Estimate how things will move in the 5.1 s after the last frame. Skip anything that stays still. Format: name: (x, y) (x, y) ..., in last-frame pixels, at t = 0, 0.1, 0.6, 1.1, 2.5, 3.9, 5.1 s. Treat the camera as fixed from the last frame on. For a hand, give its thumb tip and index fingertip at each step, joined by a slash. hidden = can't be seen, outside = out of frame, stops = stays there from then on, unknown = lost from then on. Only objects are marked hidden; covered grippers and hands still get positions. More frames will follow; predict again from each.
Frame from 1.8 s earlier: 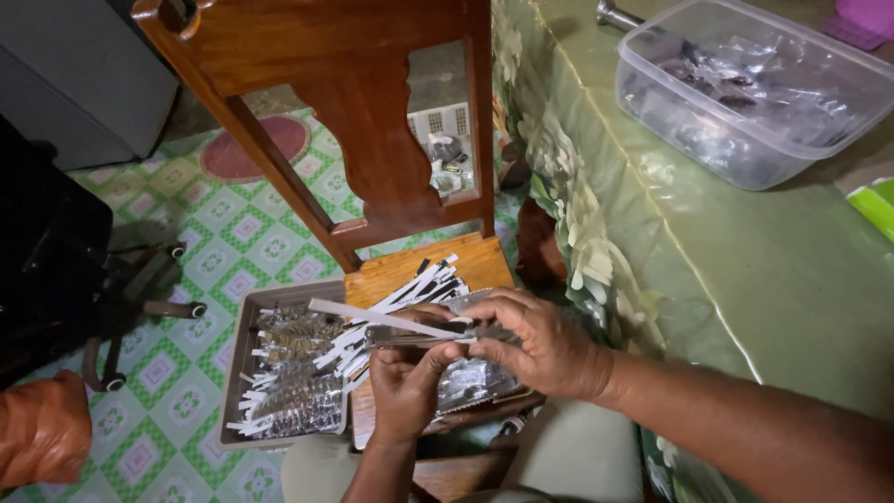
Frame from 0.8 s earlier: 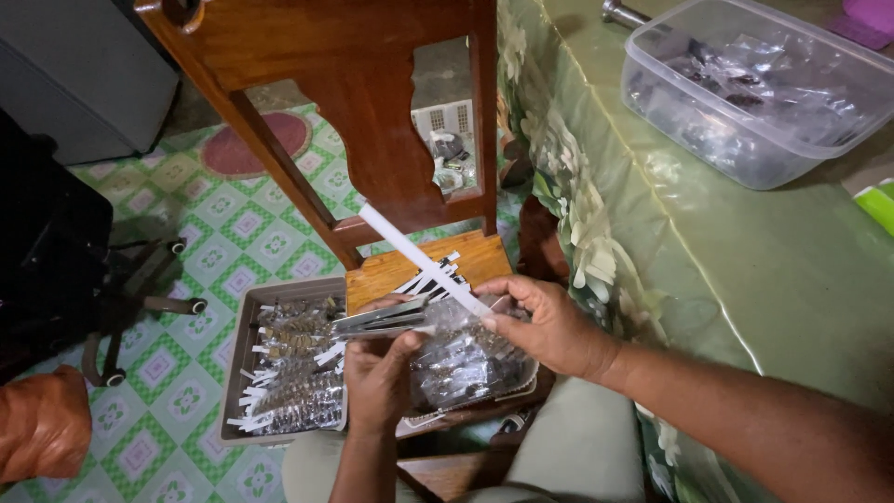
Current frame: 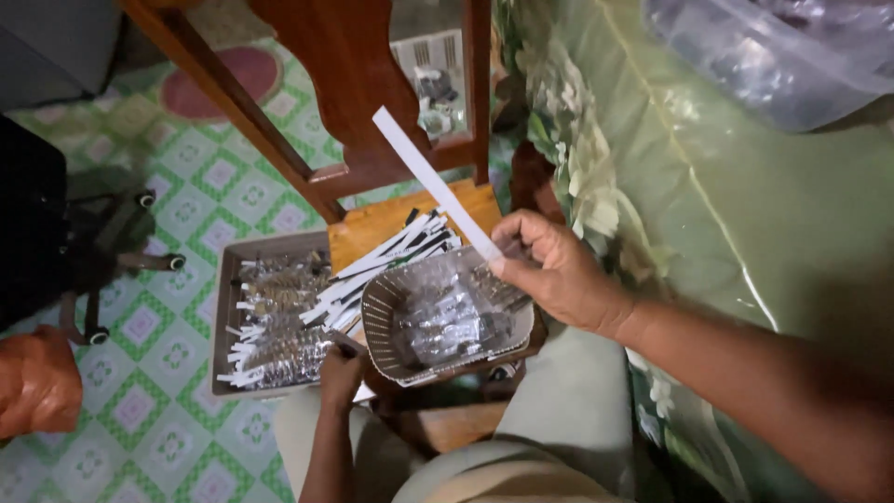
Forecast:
white strip with attached packets: (479, 240) (482, 236) (495, 221) (493, 225) (517, 197) (498, 190) (463, 209)
left hand: (372, 355)/(364, 353) (384, 353)/(368, 356) (373, 357)/(363, 364) (364, 358)/(349, 367) (412, 344)/(399, 351) (504, 221)/(493, 218) (450, 234)/(461, 232)
right hand: (492, 260)/(490, 235) (493, 258)/(492, 235) (499, 242)/(499, 221) (509, 236)/(499, 202) (524, 213)/(519, 175) (520, 213)/(512, 150) (484, 246)/(476, 230)

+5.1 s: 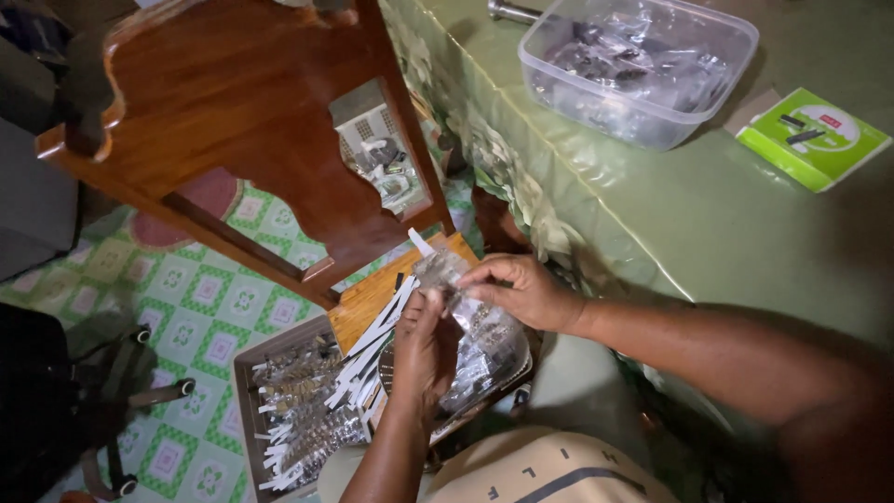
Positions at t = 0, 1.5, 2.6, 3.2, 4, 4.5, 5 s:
white strip with attached packets: (441, 271) (466, 282) (464, 258) (464, 260) (455, 261) (444, 279) (455, 273)
left hand: (437, 293)/(445, 288) (487, 326)/(450, 299) (429, 399)/(419, 379) (439, 384)/(429, 364) (427, 342)/(431, 336) (436, 340)/(441, 327) (420, 333)/(390, 295)
right hand: (466, 295)/(456, 284) (468, 289)/(472, 283) (474, 268)/(474, 264) (475, 270)/(473, 264) (475, 280)/(458, 253) (468, 316)/(447, 301) (466, 302)/(465, 301)

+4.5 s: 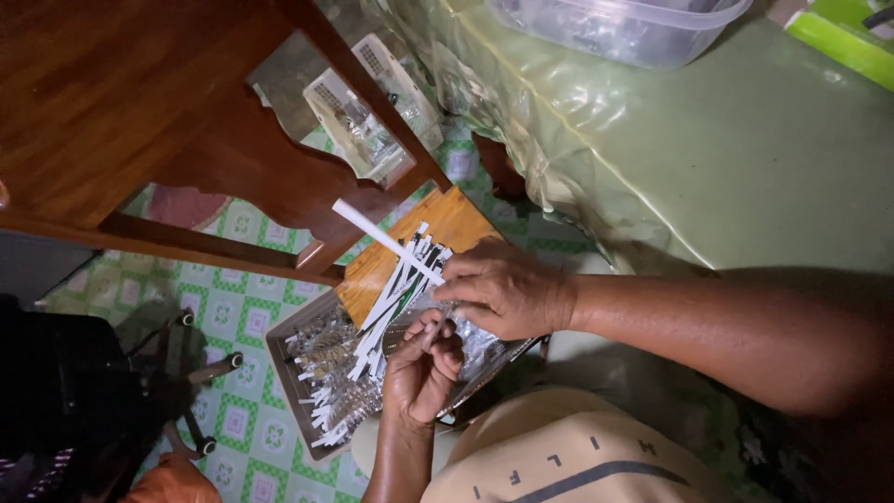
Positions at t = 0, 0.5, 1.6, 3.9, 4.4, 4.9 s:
white strip with attached packets: (427, 272) (439, 264) (471, 271) (460, 267) (448, 271) (469, 253)
small clear plastic packet: (434, 333) hidden (483, 302) hidden hidden hidden
left hand: (433, 333)/(437, 318) (404, 344)/(371, 298) (470, 329)/(462, 312) (460, 286)/(455, 270) (451, 292)/(449, 273) (464, 282)/(463, 280)
right hand: (461, 310)/(434, 297) (456, 295)/(455, 294) (495, 295)/(484, 288) unknown

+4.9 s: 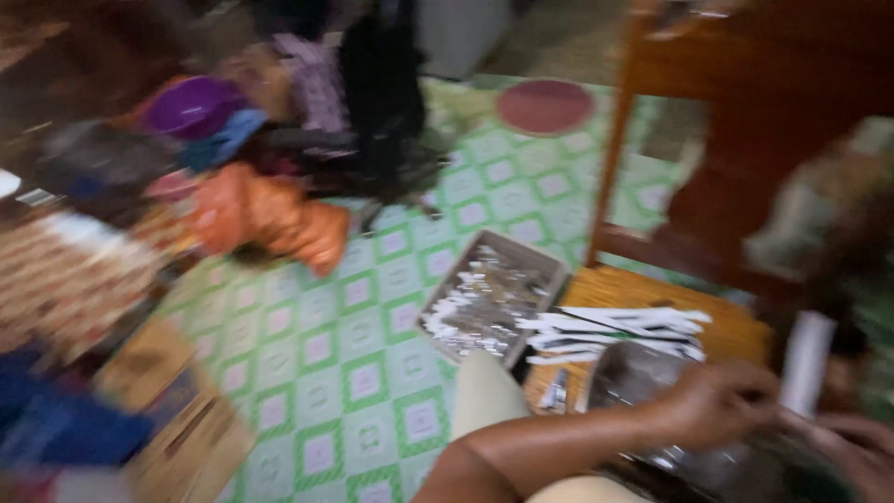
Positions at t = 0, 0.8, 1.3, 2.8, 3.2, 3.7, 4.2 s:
white strip with attached packets: (799, 398) (770, 386) (783, 395) (788, 401) (789, 402) (792, 403) (800, 406)
small clear plastic packet: hidden (783, 414) (784, 433) (804, 444) (802, 442) (798, 443) (804, 450)
left hand: (783, 412)/(775, 408) (790, 416)/(752, 402) (801, 413)/(775, 416) (802, 414)/(774, 410) (798, 414)/(774, 408) (792, 413)/(763, 410) (791, 418)/(766, 412)
right hand: (800, 427)/(805, 424) (783, 426)/(784, 418) (788, 441)/(781, 427) (800, 442)/(783, 425) (807, 445)/(797, 425) stops

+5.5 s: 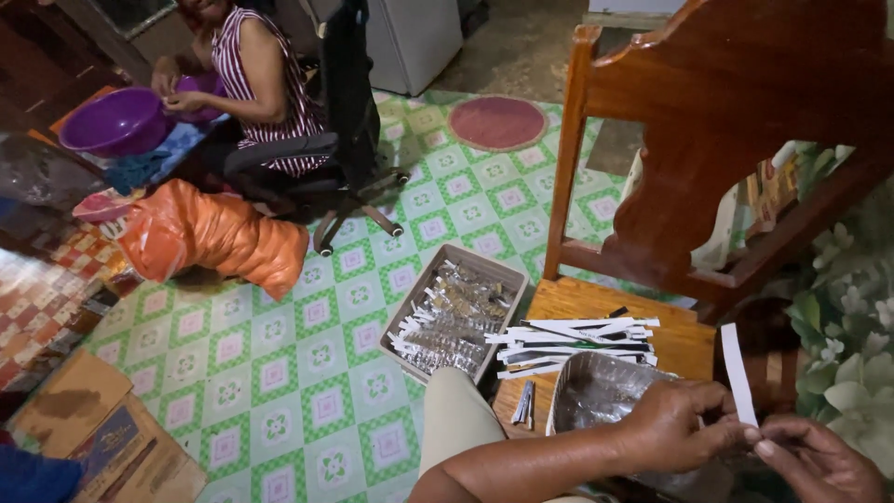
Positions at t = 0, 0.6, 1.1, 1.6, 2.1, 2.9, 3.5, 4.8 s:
white strip with attached packets: (747, 415) (753, 424) (747, 422) (747, 421) (745, 414) (748, 406) (761, 419) (777, 400)
small clear plastic packet: (751, 454) (757, 463) (756, 461) (754, 459) (752, 451) (760, 445) (770, 462) (791, 419)
left hand: (749, 428)/(729, 422) (753, 441)/(731, 429) (753, 440)/(740, 429) (750, 437)/(736, 429) (748, 425)/(731, 421) (755, 418)/(734, 418) (768, 428)/(751, 433) (549, 420)/(532, 424)
right hand: (755, 441)/(747, 436) (763, 447)/(751, 442) (757, 446)/(751, 436) (760, 445)/(747, 437) (756, 453)/(752, 432) (764, 443)/(751, 427) (767, 463)/(753, 441) (792, 429)/(785, 424)

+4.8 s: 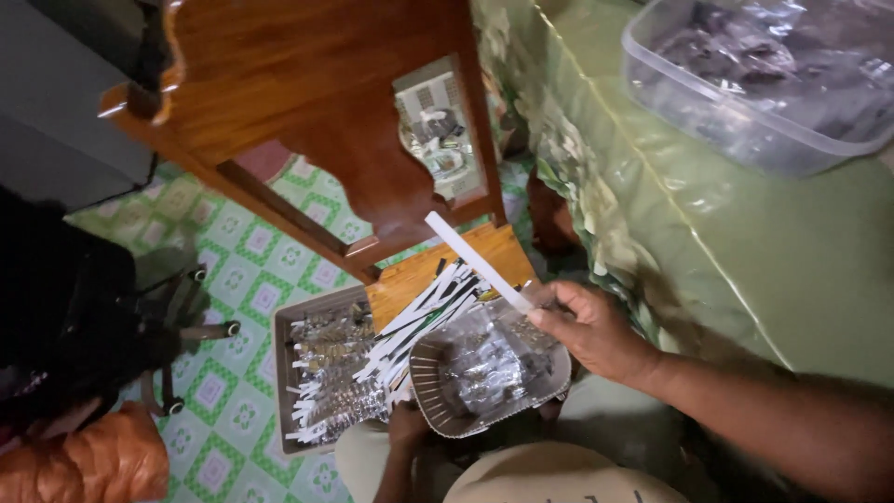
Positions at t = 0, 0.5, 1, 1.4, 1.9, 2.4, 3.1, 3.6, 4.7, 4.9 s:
small metal stapler: hidden (355, 335) (438, 295) (450, 291) (443, 301) (470, 303) (440, 295) (413, 308) (475, 318) (475, 319)
white strip with attached packets: (515, 299) (509, 306) (508, 299) (509, 299) (509, 302) (504, 304) (507, 309) (507, 311) (498, 320) (493, 321)
small clear plastic packet: (531, 306) (519, 308) (517, 302) (516, 301) (517, 306) (512, 310) (508, 316) (511, 316) stops
left hand: (437, 405)/(431, 417) (366, 352)/(364, 325) (439, 311)/(443, 295) (453, 304)/(449, 286) (462, 302)/(458, 297) (506, 315)/(500, 313) (441, 297)/(446, 296) (391, 316)/(428, 303) (489, 333)/(481, 303) (487, 333)/(476, 305)

